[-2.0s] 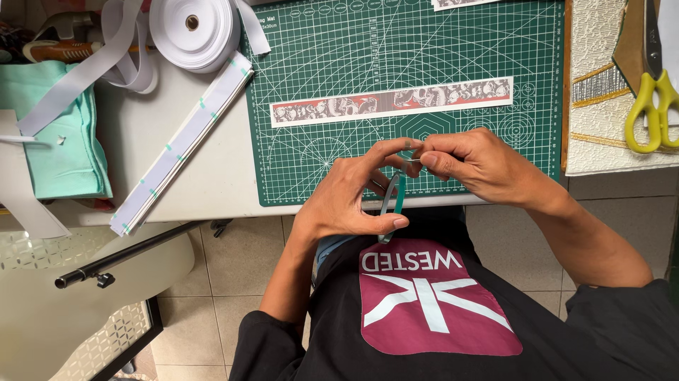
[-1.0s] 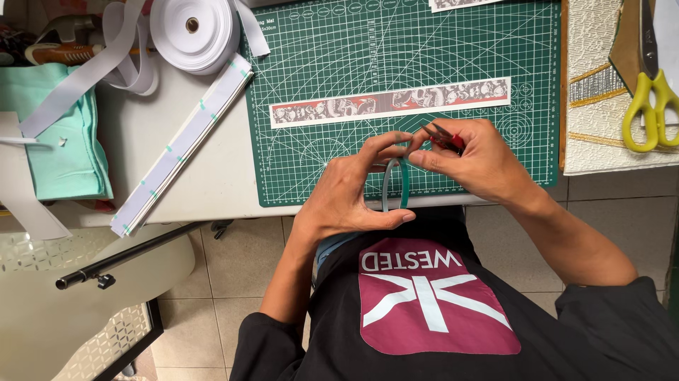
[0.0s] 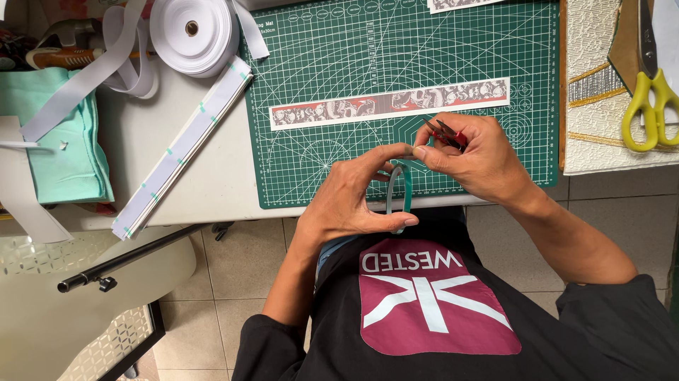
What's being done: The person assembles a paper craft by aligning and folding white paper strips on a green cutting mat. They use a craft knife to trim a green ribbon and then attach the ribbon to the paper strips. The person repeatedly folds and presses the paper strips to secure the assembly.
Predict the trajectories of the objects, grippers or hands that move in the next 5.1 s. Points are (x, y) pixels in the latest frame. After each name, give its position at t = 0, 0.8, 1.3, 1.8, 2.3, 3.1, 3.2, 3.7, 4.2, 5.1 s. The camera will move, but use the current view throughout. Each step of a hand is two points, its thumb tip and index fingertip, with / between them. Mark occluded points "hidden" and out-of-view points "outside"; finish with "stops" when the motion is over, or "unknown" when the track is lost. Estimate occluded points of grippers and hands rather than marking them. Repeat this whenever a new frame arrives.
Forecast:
green tape roll: (400, 195) (389, 195) (395, 197) (395, 198) (394, 173) (394, 174) (400, 176) (401, 192) (400, 202) (393, 207)
left hand: (415, 226)/(409, 150) (396, 214)/(395, 140) (403, 220)/(402, 142) (403, 221)/(402, 143) (411, 204)/(385, 118) (417, 203)/(400, 125) (419, 208)/(403, 129) (420, 219)/(401, 130) (419, 229)/(403, 141) (403, 229)/(378, 136)
right hand: (416, 153)/(418, 151) (426, 147)/(423, 169) (416, 156)/(421, 174) (415, 156)/(420, 174) (420, 161)/(413, 144) (411, 160)/(413, 152) (411, 158)/(412, 149) (412, 151)/(415, 145) (412, 160)/(413, 146) (425, 164)/(419, 182)

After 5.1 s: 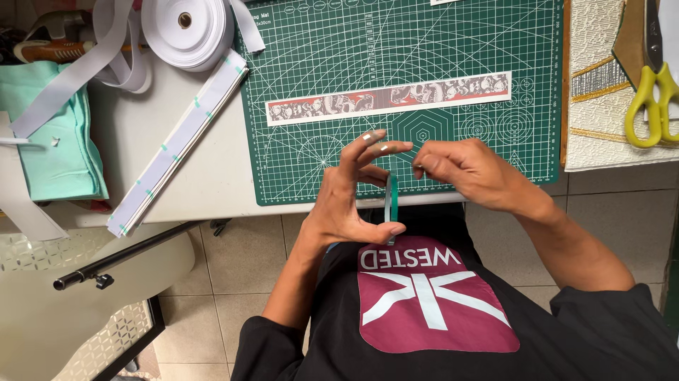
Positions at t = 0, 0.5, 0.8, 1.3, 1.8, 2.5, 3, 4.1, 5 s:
green tape roll: (392, 204) (394, 205) (394, 205) (392, 194) (395, 190) (398, 188) (399, 195) stops
left hand: (402, 226)/(376, 132) (407, 227)/(387, 132) (408, 229)/(387, 133) (409, 220)/(375, 129) (418, 218)/(384, 140) (419, 218)/(386, 135) (416, 218)/(384, 135) (410, 222)/(371, 132) (411, 223)/(371, 134)
right hand: (424, 160)/(418, 178) (414, 165)/(409, 172) (414, 165)/(407, 173) (427, 157)/(413, 149) (407, 170)/(402, 162) (413, 150)/(412, 144) (411, 147)/(413, 142) (420, 159)/(417, 175) (426, 155)/(421, 176)

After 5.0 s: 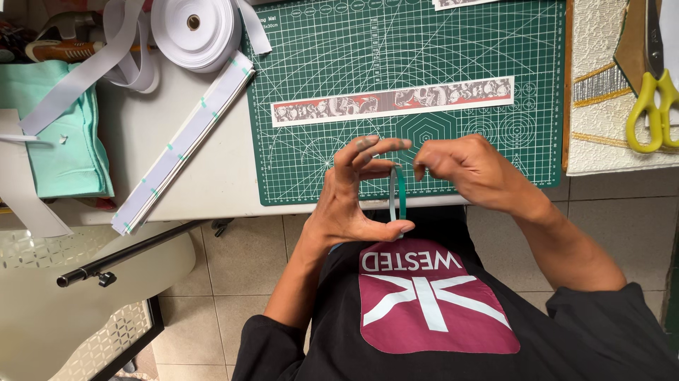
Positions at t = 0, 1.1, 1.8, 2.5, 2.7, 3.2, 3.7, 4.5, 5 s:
green tape roll: (398, 197) (632, 79) (603, 80) stops
red thread snips: hidden (622, 126) (654, 100) outside stops
white ribbon strip: hidden hidden hidden outside outside outside (427, 33) (411, 141) (390, 122)
left hand: (413, 225)/(375, 136) (377, 72)/outside (409, 64)/outside (404, 55)/outside (407, 51)/outside (385, 40)/outside (389, 36)/outside (290, 154)/(262, 99) (268, 138)/(229, 114)
right hand: (429, 157)/(423, 179) (604, 118)/(623, 99) unknown

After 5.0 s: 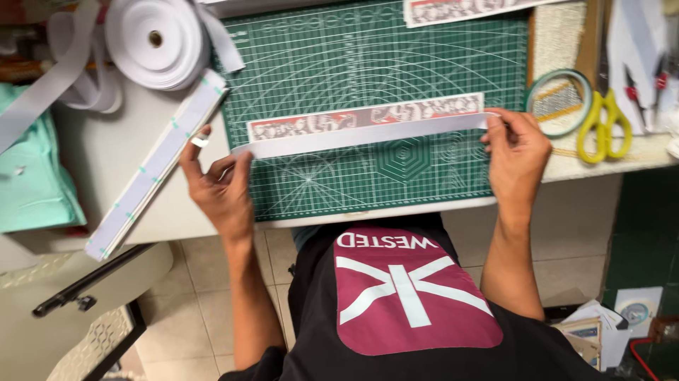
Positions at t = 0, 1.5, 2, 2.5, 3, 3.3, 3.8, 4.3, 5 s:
white ribbon strip: (367, 134) (374, 110) (370, 108) stops
left hand: (246, 152)/(203, 131) (258, 136)/(216, 120) (258, 136)/(217, 121) (254, 137)/(212, 123) (251, 137)/(211, 122) (250, 136)/(209, 121) (298, 162)/(266, 150) (337, 179)/(284, 157) (330, 182)/(280, 158)
right hand: (492, 119)/(490, 112) (489, 109)/(500, 96) (491, 105)/(502, 96) (490, 113)/(499, 99) (484, 114)/(495, 100) (485, 113)/(499, 98) (473, 145)/(481, 130) (480, 154)/(479, 135) (476, 148)/(476, 130)

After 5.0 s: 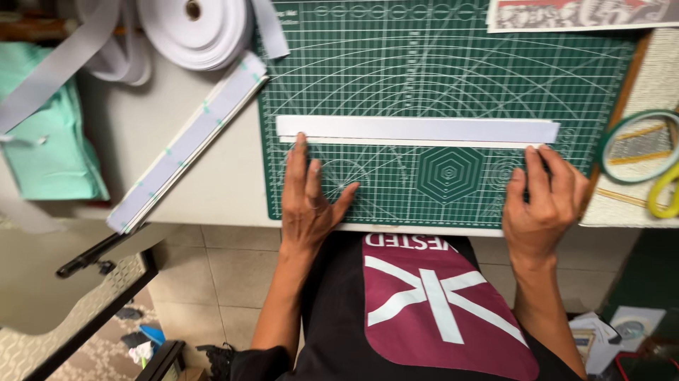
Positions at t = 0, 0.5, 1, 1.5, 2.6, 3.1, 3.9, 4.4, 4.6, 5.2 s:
left hand: (359, 183)/(313, 162) (355, 183)/(311, 162) (352, 177)/(299, 160) (328, 142)/(305, 122) (358, 144)/(379, 123) (359, 147)/(378, 123) (373, 173)/(337, 138) (366, 169)/(319, 134) (366, 170)/(319, 135) (361, 169)/(312, 136)
right hand: (523, 171)/(529, 153) (517, 169)/(528, 152) (526, 172)/(533, 153) (527, 153)/(531, 140) (520, 151)/(512, 138) (523, 152)/(516, 137) (533, 151)/(527, 134) (524, 144)/(523, 133) stops

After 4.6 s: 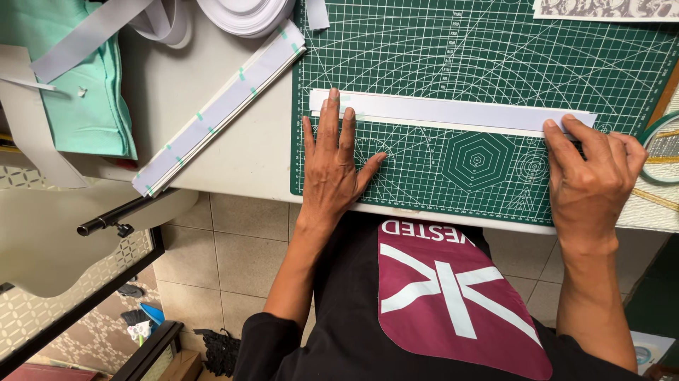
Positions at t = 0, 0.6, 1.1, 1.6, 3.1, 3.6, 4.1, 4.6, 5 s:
left hand: (389, 156)/(348, 112) (383, 155)/(341, 112) (377, 153)/(335, 113) (395, 153)/(355, 113) (471, 184)/(507, 138) (474, 184)/(508, 139) (473, 183)/(508, 138) (487, 175)/(526, 127) (487, 163)/(506, 106)
right hand: (550, 142)/(551, 130) (549, 144)/(547, 130) (530, 152)/(542, 133) (533, 150)/(540, 132) (535, 153)/(539, 137) (535, 154)/(540, 138) (536, 153)/(542, 136) (555, 155)/(557, 140) (556, 152)/(559, 137)

